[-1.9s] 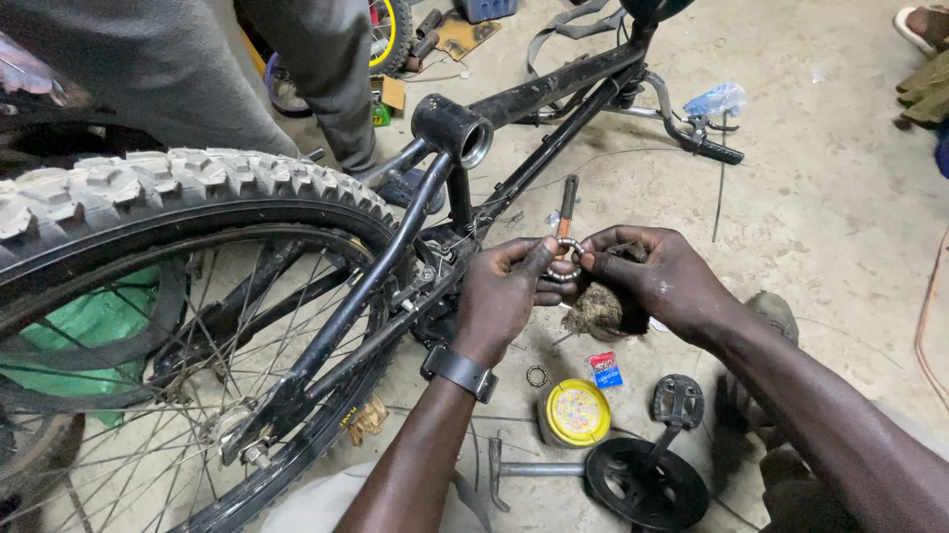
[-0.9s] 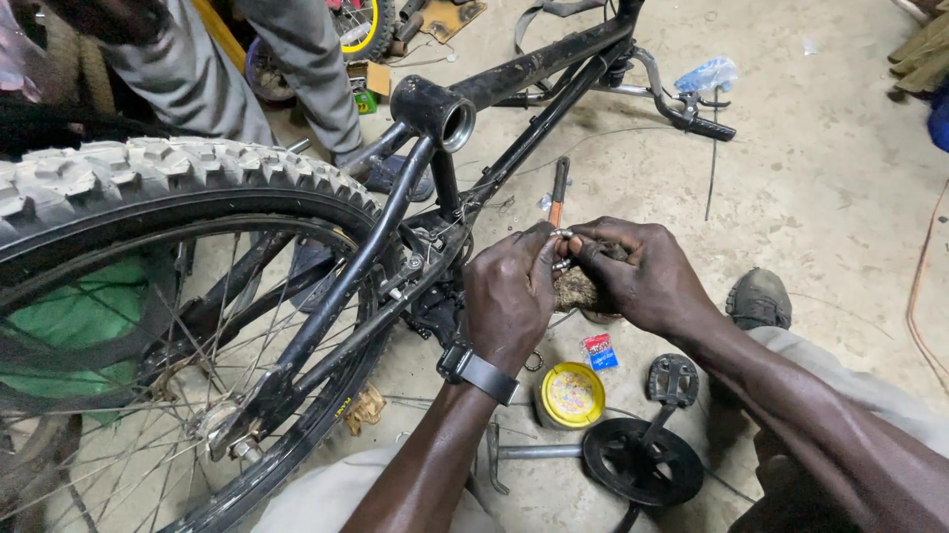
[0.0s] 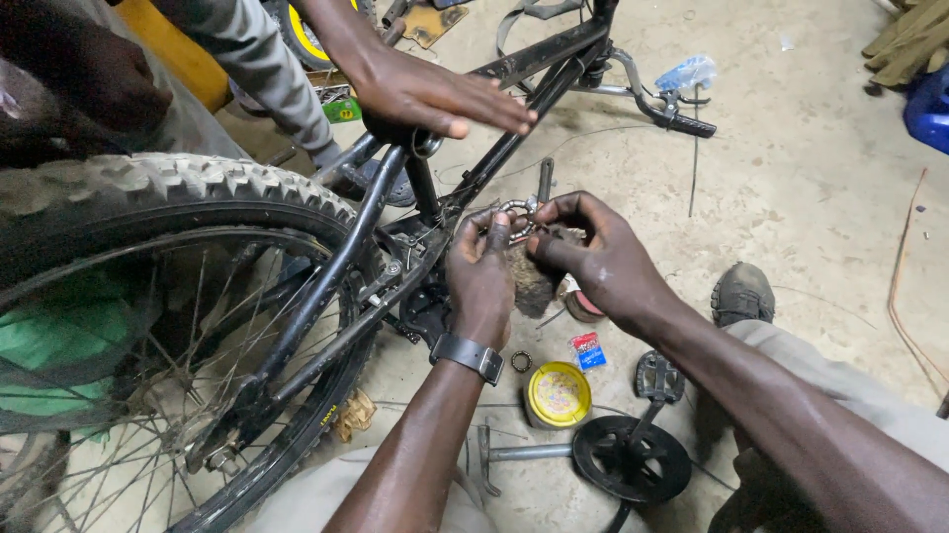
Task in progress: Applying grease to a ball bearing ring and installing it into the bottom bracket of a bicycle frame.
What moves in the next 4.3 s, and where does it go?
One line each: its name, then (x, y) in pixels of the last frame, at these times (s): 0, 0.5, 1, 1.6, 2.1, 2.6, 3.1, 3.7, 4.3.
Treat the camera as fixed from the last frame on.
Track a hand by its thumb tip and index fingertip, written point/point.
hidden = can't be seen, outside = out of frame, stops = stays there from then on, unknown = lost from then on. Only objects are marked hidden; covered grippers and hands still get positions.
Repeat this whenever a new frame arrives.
ball bearing ring: (515, 222) (512, 221) (517, 219) (519, 218) (513, 221) (565, 237) (579, 236) (585, 230) (586, 222)
silver open-ended wrench: (607, 293) (607, 293) (607, 293) (585, 269) (587, 260) (754, 160) hidden hidden hidden
dirty brown rag: (534, 278) (541, 278) (536, 277) (537, 275) (529, 275) (575, 307) (589, 316) (591, 296) (598, 293)
left hand: (497, 219)/(503, 215) (497, 210)/(504, 212) (503, 208)/(511, 207) (503, 206)/(514, 209) (495, 213)/(502, 208) (552, 237)/(554, 222) (574, 240)/(576, 217) (575, 240)/(585, 214) (574, 231)/(589, 202)
right hand: (521, 245)/(533, 215) (558, 222)/(550, 231) (586, 279)/(586, 278) (591, 300)/(589, 285) (595, 305)/(601, 286) (610, 191)/(602, 197) (595, 223)/(594, 205) (597, 219)/(596, 198) (606, 217)/(602, 199)

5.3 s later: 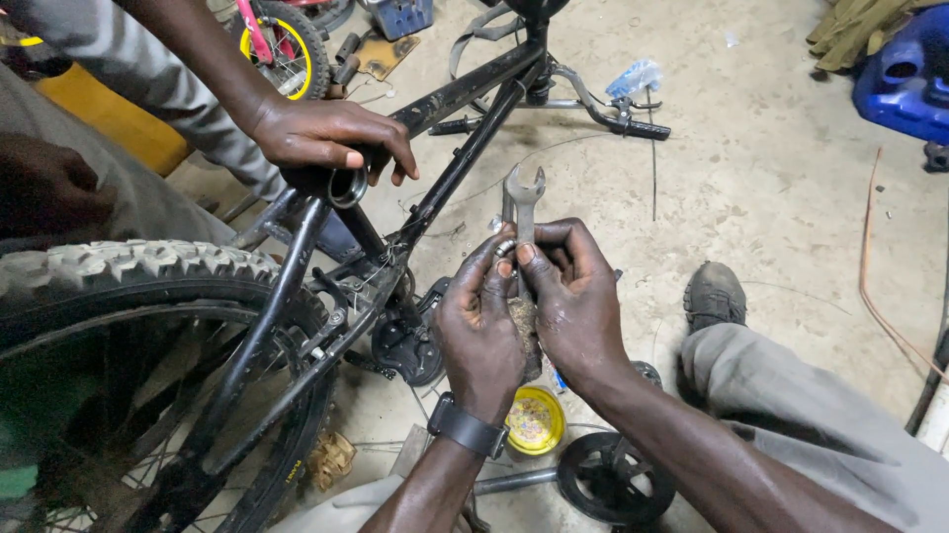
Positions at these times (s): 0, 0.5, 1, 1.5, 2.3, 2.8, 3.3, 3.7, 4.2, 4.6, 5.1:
ball bearing ring: (509, 255) (517, 256) (503, 251) (512, 261) (521, 281) (524, 288) (525, 280) (540, 266) (535, 261) (532, 264) (513, 279)
silver open-ended wrench: (525, 252) (531, 252) (561, 245) (577, 243) (561, 285) (561, 293) (590, 269) (578, 248) (601, 273) (600, 272) (582, 277)
dirty brown rag: (525, 329) (529, 322) (517, 340) (518, 348) (529, 358) (529, 363) (527, 355) (520, 354) (520, 353) (518, 343) (507, 347)
left hand: (508, 267)/(513, 239) (512, 267)/(521, 234) (484, 253)/(498, 225) (512, 263)/(509, 236) (547, 309)/(541, 265) (553, 312)/(546, 291) (544, 300)/(529, 251) (524, 285)/(525, 258) (518, 270)/(529, 267) (519, 262)/(525, 262) (504, 277)/(510, 271)
right hand: (528, 256)/(526, 245) (530, 255)/(532, 250) (560, 230)/(554, 227) (574, 247)/(556, 239) (562, 281)/(546, 287) (559, 292)/(547, 302) (567, 246)/(557, 245) (553, 261)/(558, 266) (562, 244)/(562, 258) (552, 260)/(549, 262) (533, 281)/(528, 277)

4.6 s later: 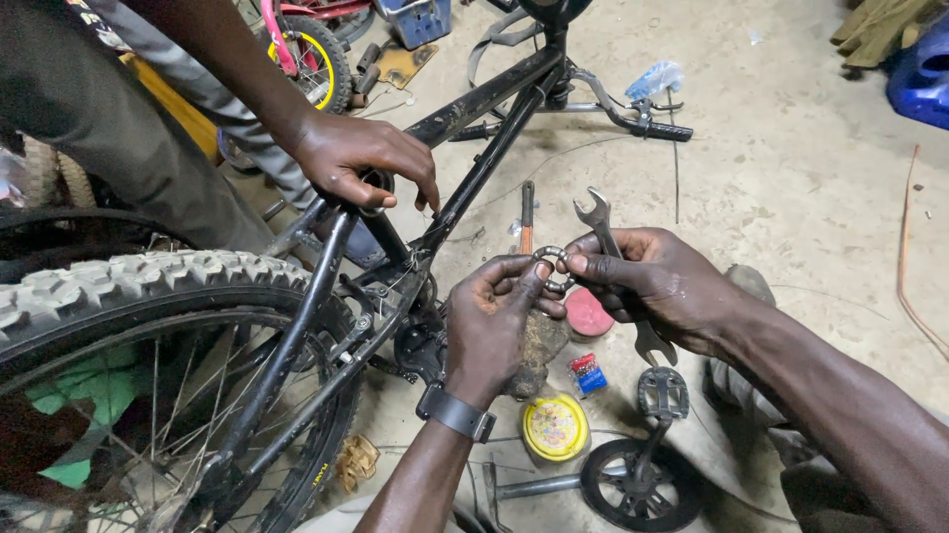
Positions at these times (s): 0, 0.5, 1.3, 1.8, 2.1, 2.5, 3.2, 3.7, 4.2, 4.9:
ball bearing ring: (553, 269) (534, 284) (536, 271) (546, 277) (547, 277) (556, 277) (550, 269) stops
silver open-ended wrench: (623, 277) (605, 282) (615, 276) (618, 256) (623, 257) (613, 258) (628, 257) (633, 294) stops
dirty brown rag: (540, 349) (528, 353) (530, 357) (541, 361) (546, 364) (554, 365) (554, 357) (551, 359) (545, 357) (545, 353)
left hand: (540, 268)/(546, 267) (525, 282)/(531, 276) (530, 270)/(536, 284) (538, 275)/(545, 292) (540, 276)/(548, 293) (549, 282)/(557, 298) (537, 270)/(552, 282) (533, 269)/(552, 282) (528, 268)/(545, 279) (527, 268)/(532, 270)
right hand: (574, 265)/(570, 267) (555, 286)/(549, 282) (566, 280)/(566, 268) (556, 273)/(566, 262) (555, 267)/(564, 249) (562, 265)/(573, 253) (569, 268)/(572, 255) (584, 265)/(572, 275) (576, 274)/(569, 271) (570, 280)/(569, 273)

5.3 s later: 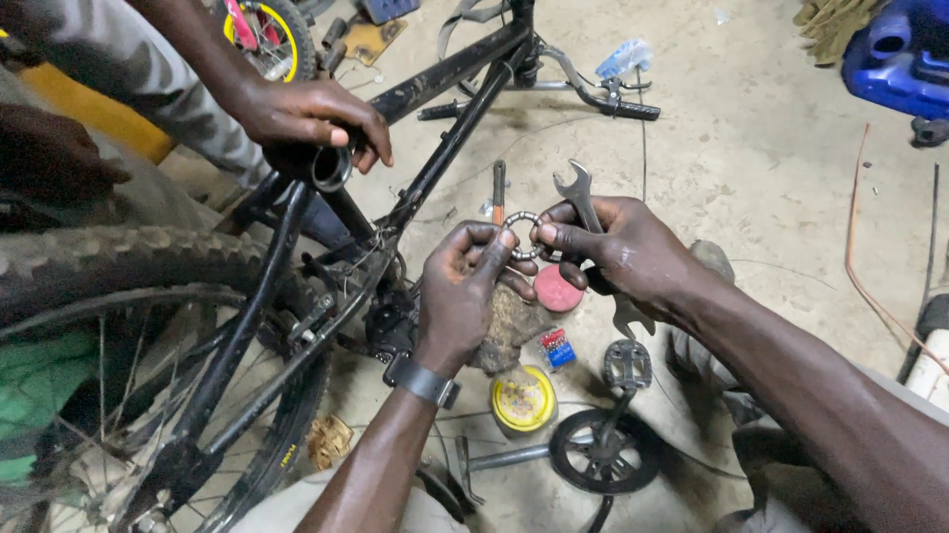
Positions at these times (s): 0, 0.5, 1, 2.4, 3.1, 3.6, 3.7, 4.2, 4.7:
ball bearing ring: (522, 235) (493, 223) (458, 210) (503, 227) (448, 215) (444, 220) (440, 219) (466, 239) (499, 242)
silver open-ended wrench: (602, 249) (571, 277) (590, 245) (565, 258) (563, 277) (549, 282) (551, 281) (553, 286) (551, 294)
dirty brown rag: (510, 323) (511, 312) (518, 231) (519, 278) (464, 256) (459, 264) (457, 263) (475, 283) (496, 283)
left hand: (504, 235)/(507, 240) (478, 226)/(489, 231) (455, 220)/(468, 219) (494, 232)/(505, 230) (442, 220)/(454, 222) (435, 222)/(448, 220) (433, 221)/(447, 221) (463, 244)/(471, 246) (489, 234)/(499, 248)
right hand: (547, 233)/(545, 233) (512, 250)/(519, 248) (552, 210)/(556, 200) (527, 212)/(533, 244) (572, 293)/(565, 266) (561, 302)/(553, 279) (567, 296)/(557, 282) (534, 245)/(532, 245) (518, 246)/(505, 220)

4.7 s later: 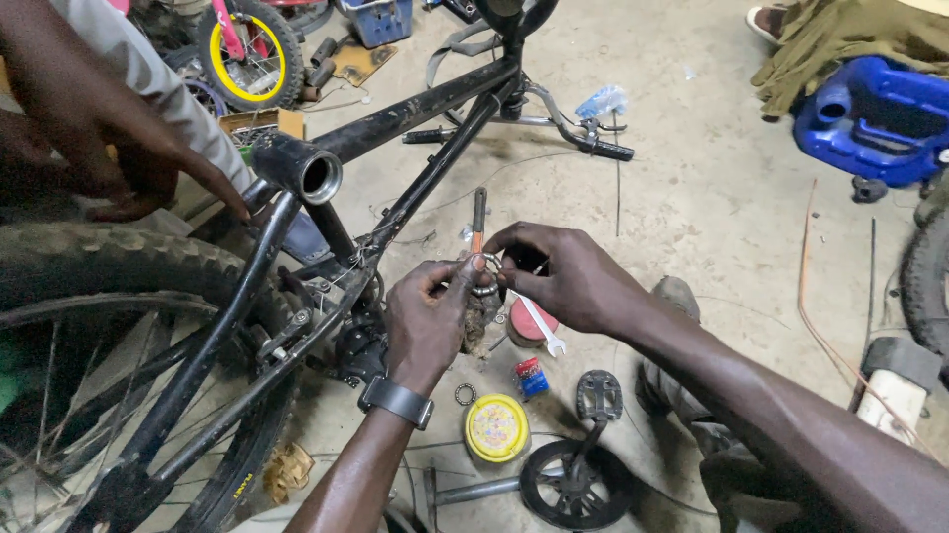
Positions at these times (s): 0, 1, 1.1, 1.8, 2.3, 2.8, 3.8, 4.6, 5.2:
ball bearing ring: (485, 274) (501, 277) (497, 278) (500, 277) (506, 273) (488, 279) (481, 260) (470, 245) (468, 237)
dirty brown rag: (480, 314) (494, 326) (492, 328) (498, 327) (510, 323) (492, 332) (471, 313) (489, 255) (552, 240)
left hand: (476, 265)/(485, 280) (500, 279)/(499, 282) (503, 279)/(500, 284) (488, 271)/(501, 294) (503, 286)/(504, 278) (478, 284)/(487, 283) (469, 265)/(472, 267) (436, 248)/(448, 251) (439, 243)/(456, 245)
right hand: (505, 278)/(492, 252) (523, 284)/(519, 265) (519, 273)/(516, 269) (518, 281)/(517, 274) (521, 263)/(518, 273) (503, 297)/(511, 286) (497, 268)/(500, 259) (493, 260)/(485, 239) (534, 196)/(533, 190)

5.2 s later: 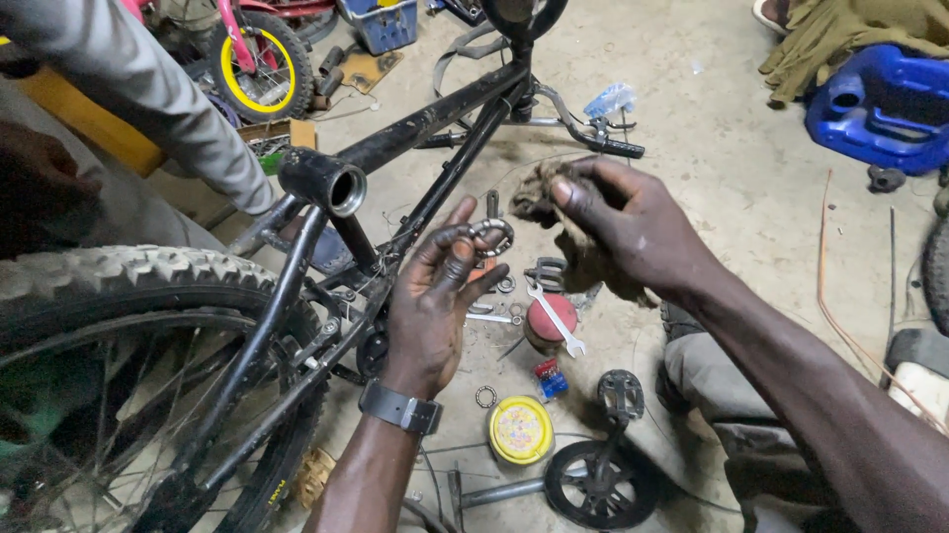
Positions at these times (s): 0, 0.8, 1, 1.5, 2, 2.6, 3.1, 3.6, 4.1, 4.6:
ball bearing ring: (491, 237) (477, 250) (484, 249) (477, 245) (485, 255) (487, 253) (501, 262) (487, 259) (483, 261) (452, 255)
dirty brown rag: (575, 237) (529, 253) (536, 304) (529, 281) (547, 275) (544, 259) (549, 262) (555, 300) (549, 299) (537, 330)
left hand: (462, 244)/(479, 245) (446, 256)/(461, 266) (447, 261)/(464, 270) (454, 253)/(466, 248) (467, 255)/(478, 247) (469, 254)/(475, 243) (493, 263)/(489, 261) (477, 256)/(479, 271) (474, 252)/(474, 278) (440, 253)/(442, 271)
right hand: (557, 194)/(554, 187) (514, 263)/(531, 255) (517, 241)/(533, 257) (517, 236)/(515, 226) (516, 276)/(525, 262) (538, 259)/(510, 237) (522, 277)/(518, 257) (518, 269)/(505, 257) (514, 283)/(501, 258) (497, 327)/(459, 307)

